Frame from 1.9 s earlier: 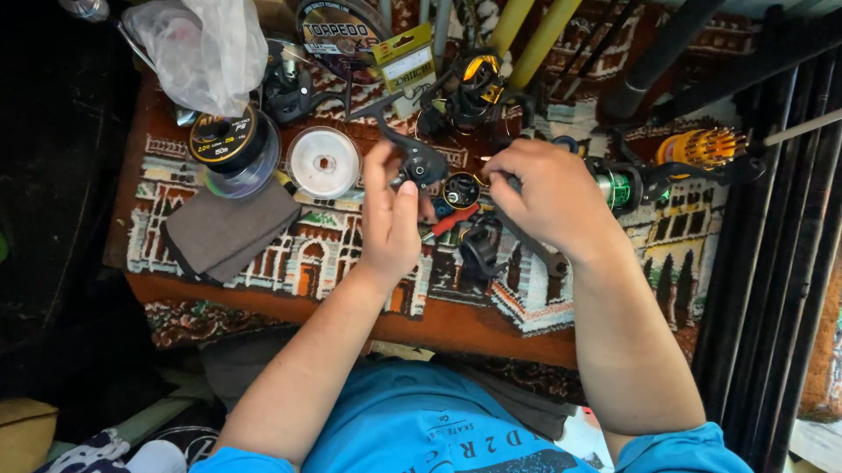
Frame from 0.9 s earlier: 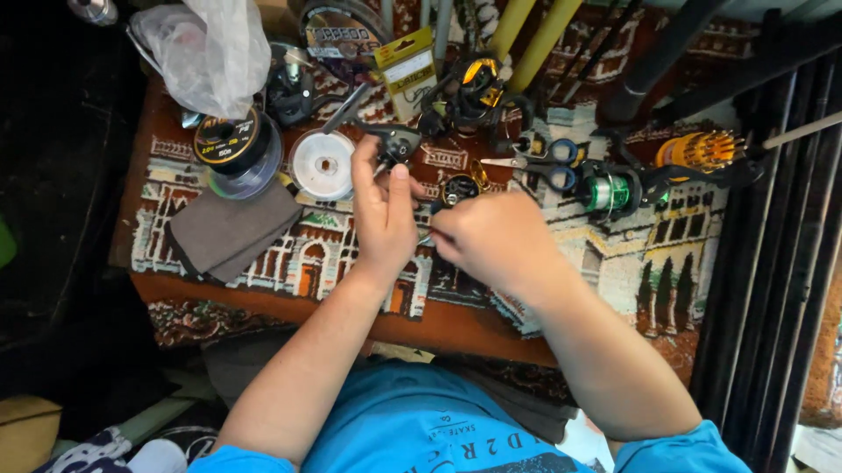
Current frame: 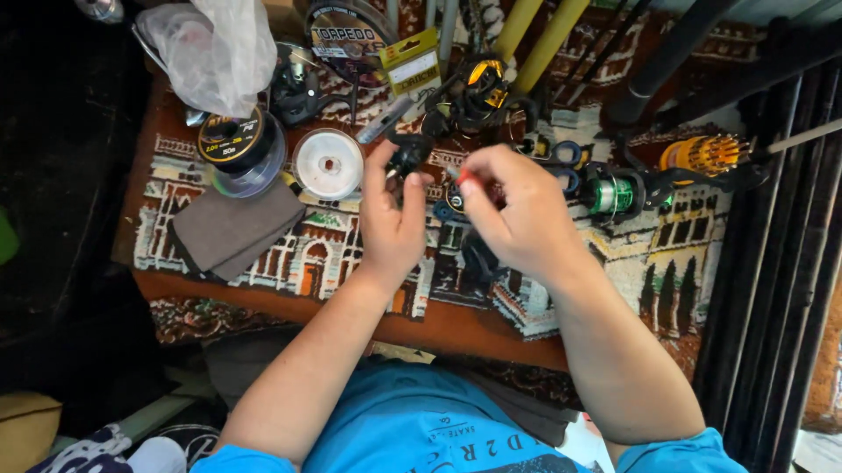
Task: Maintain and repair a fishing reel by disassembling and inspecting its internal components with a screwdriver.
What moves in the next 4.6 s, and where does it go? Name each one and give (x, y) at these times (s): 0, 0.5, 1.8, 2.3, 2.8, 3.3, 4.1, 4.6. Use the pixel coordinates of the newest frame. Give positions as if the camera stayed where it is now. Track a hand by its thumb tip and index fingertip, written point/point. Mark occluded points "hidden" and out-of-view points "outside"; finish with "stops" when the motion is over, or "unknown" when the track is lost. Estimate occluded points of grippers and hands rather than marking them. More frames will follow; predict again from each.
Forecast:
black fishing reel body: (408, 152) (422, 160) (409, 157) (408, 170) (412, 174) (417, 176) stops
red-handled screwdriver: (467, 179) (481, 177) (485, 164) (470, 176) (469, 178) (470, 177) (474, 179) (470, 185)
left hand: (410, 177)/(398, 140) (427, 188)/(351, 144) (419, 176)/(392, 148) (434, 179)/(406, 135) (425, 178)/(418, 139) (430, 182)/(423, 141) stops
right hand: (460, 188)/(452, 175) (459, 173)/(455, 159) (483, 171)/(475, 148) (455, 174)/(448, 154) (453, 176)/(446, 158) (468, 165)/(452, 163) (456, 175)/(449, 168) (455, 186)/(444, 177)

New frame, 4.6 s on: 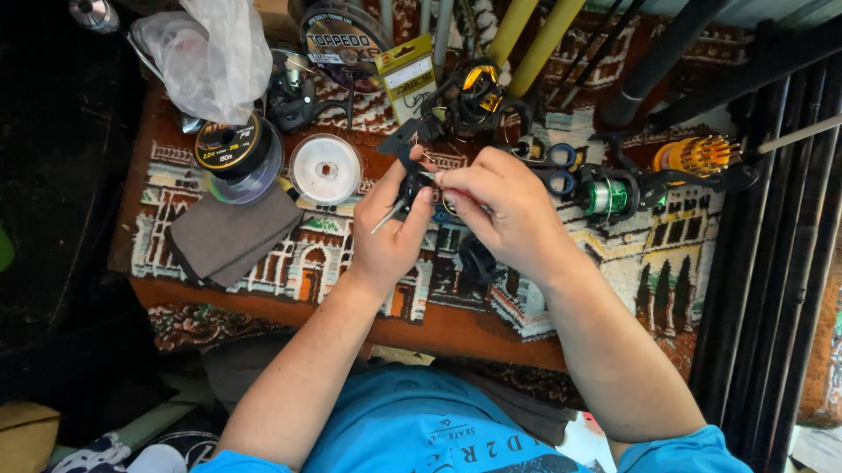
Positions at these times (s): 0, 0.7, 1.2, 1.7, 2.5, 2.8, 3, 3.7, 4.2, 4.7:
black fishing reel body: (414, 184) (419, 186) (420, 193) (419, 195) (420, 195) (421, 195) (431, 200) (434, 198) (409, 182) (405, 177)
red-handled screwdriver: (463, 188) (468, 186) (476, 185) (478, 187) (478, 186) (484, 193) (477, 197) (487, 196) (493, 201) (493, 203)
left hand: (425, 187)/(418, 147) (431, 193)/(423, 154) (437, 196)/(431, 159) (437, 196)/(428, 157) (434, 204)/(423, 152) (430, 203)/(423, 150) (444, 209)/(436, 159) (453, 212)/(446, 179) (429, 189)/(410, 142) (415, 190)/(398, 141)
right hand: (448, 190)/(437, 180) (448, 192)/(453, 159) (459, 193)/(469, 164) (458, 196)/(471, 162) (462, 191)/(461, 170) (460, 187)/(456, 174) (460, 200)/(448, 177) (454, 186)/(459, 184) (465, 195)/(472, 195) (471, 202)/(474, 202)

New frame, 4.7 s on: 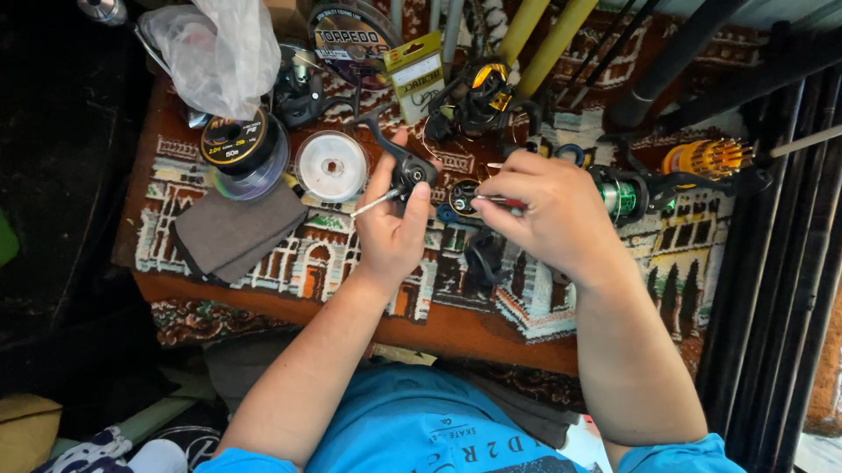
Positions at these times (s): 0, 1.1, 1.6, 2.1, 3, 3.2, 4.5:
black fishing reel body: (413, 175) (422, 177) (420, 176) (431, 176) (395, 172) (389, 167) (376, 166)
red-handled screwdriver: (501, 202) (473, 203) (471, 201) (472, 201) (463, 191) (474, 184) (484, 189)
gold and black reel spool: (464, 198) (464, 198) (464, 198) (464, 198) (464, 198) (464, 198) (452, 213)
left hand: (423, 188)/(406, 139) (436, 204)/(402, 133) (434, 202)/(401, 133) (430, 202)/(389, 137) (389, 180)/(391, 137) (376, 175)/(374, 142) (362, 168)/(361, 143)
right hand: (478, 201)/(482, 201) (453, 206)/(457, 193) (455, 205)/(459, 190) (446, 206)/(452, 190) (444, 196)/(449, 178) (464, 191)/(464, 168) (455, 195)/(467, 186)

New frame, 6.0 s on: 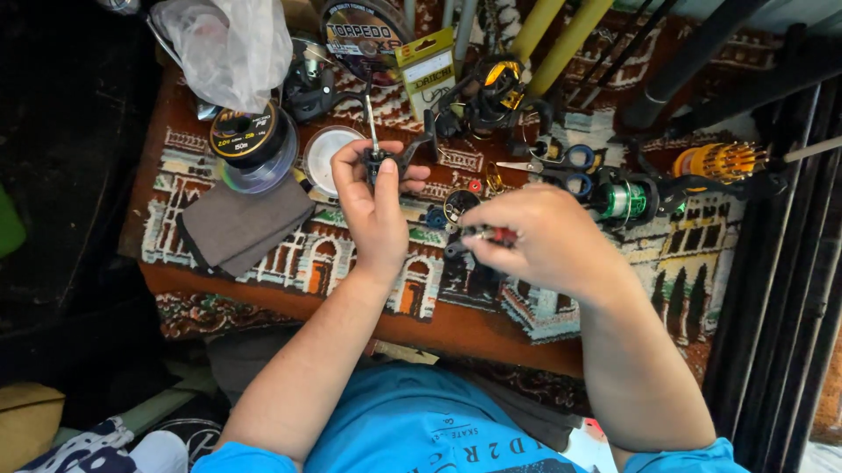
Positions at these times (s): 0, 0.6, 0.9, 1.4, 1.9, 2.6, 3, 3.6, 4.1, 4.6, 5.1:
black fishing reel body: (383, 164) (381, 165) (380, 164) (384, 165) (384, 167) (380, 167) (382, 167) (382, 167) (386, 167) (380, 185) (392, 207)
red-handled screwdriver: (495, 235) (459, 269) (452, 268) (490, 234) (483, 226) (462, 232) (504, 196) (515, 187) (530, 174) (541, 160) (559, 156)
gold and black reel spool: (462, 206) (462, 206) (462, 206) (460, 207) (462, 210) (433, 214) stops
small red washer: (474, 185) (474, 185) (474, 185) (474, 185) (474, 185) (474, 185) (474, 185) (476, 184) (485, 179) (497, 167) (510, 165)
left hand: (384, 162)/(370, 149) (382, 162)/(369, 148) (380, 161)/(368, 147) (383, 163)/(372, 148) (383, 164)/(374, 149) (377, 163)/(368, 149) (380, 164)/(371, 150) (382, 164)/(373, 149) (386, 164)/(377, 149) (393, 186)/(372, 166) (398, 211)/(362, 180)
right hand: (469, 239)/(459, 231) (461, 271)/(458, 258) (460, 263)/(465, 259) (458, 226)/(458, 216) (463, 234)/(454, 187) (431, 237)/(426, 200) (492, 195)/(487, 182) (483, 189)/(478, 185) (493, 177)/(486, 170) (500, 167)/(499, 157) (515, 165)/(521, 154)

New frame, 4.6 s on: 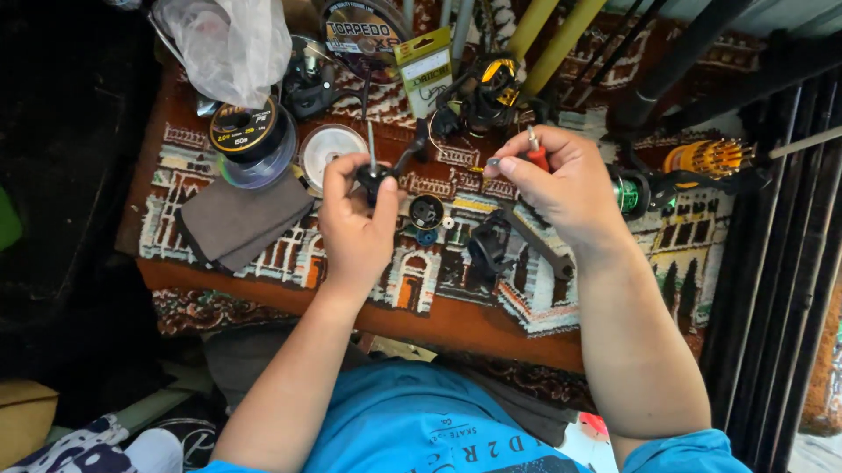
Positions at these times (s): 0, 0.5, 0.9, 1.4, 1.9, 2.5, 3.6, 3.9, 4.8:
black fishing reel body: (376, 179) (387, 200) (380, 197) stops
red-handled screwdriver: (537, 155) (554, 152) (541, 160) (531, 168) (530, 166) (525, 169) (497, 198) (481, 205) (470, 215)
small red washer: (493, 163) (506, 160) (497, 165) (489, 170) (489, 168) (483, 169) (452, 200) (437, 208) hidden
left hand: (390, 182)/(369, 162) (395, 207)/(359, 176) (415, 216)/(399, 186) (448, 215)/(434, 183) (451, 209)/(431, 190) (407, 185)/(431, 185) (418, 175)/(425, 187) (423, 179)/(430, 193) (432, 185)/(436, 199)
right hand: (496, 162)/(495, 153) (511, 160)/(517, 149) (495, 174)/(502, 156) (487, 181)/(486, 161) (489, 179)/(487, 164) (484, 179)/(481, 166) (452, 202)/(452, 204) (440, 213)/(441, 207) (433, 215)/(435, 208)

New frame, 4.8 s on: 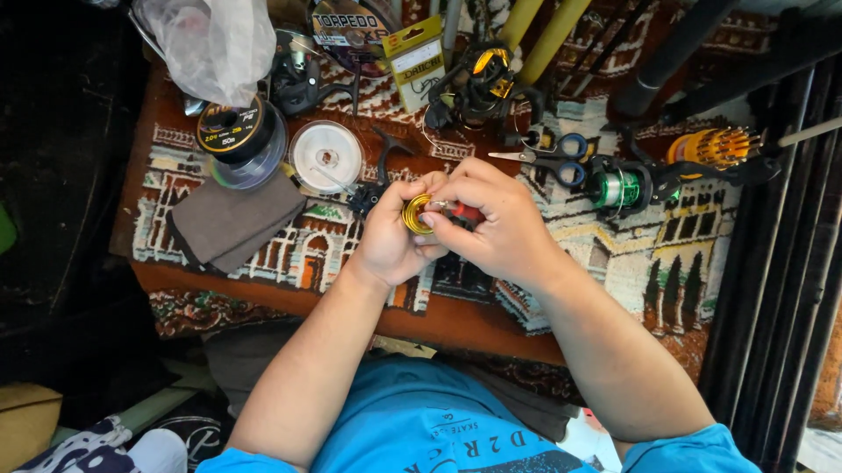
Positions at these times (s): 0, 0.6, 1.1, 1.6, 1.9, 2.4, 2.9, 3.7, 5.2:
red-handled screwdriver: (463, 213) (460, 210) (457, 228) (449, 236) (444, 239) (444, 244) (483, 193) (478, 206) (476, 207)
gold and black reel spool: (420, 214) (419, 214) (422, 215) (420, 214) (420, 214) (417, 217) (424, 219) (437, 235) (434, 229)
left hand: (424, 182)/(429, 196) (423, 182)/(429, 198) (425, 184)/(430, 196) (420, 179)/(426, 193) (421, 180)/(425, 193) (420, 181)/(424, 197) (423, 184)/(429, 199) (442, 202)/(438, 215) (436, 197)/(437, 211)
right hand: (425, 213)/(426, 207) (427, 213)/(431, 207) (437, 226)/(425, 220) (422, 246)/(425, 224) (417, 249)/(421, 224) (411, 253)/(416, 226) (437, 203)/(443, 177) (438, 231)/(431, 191) (445, 226)/(432, 189)

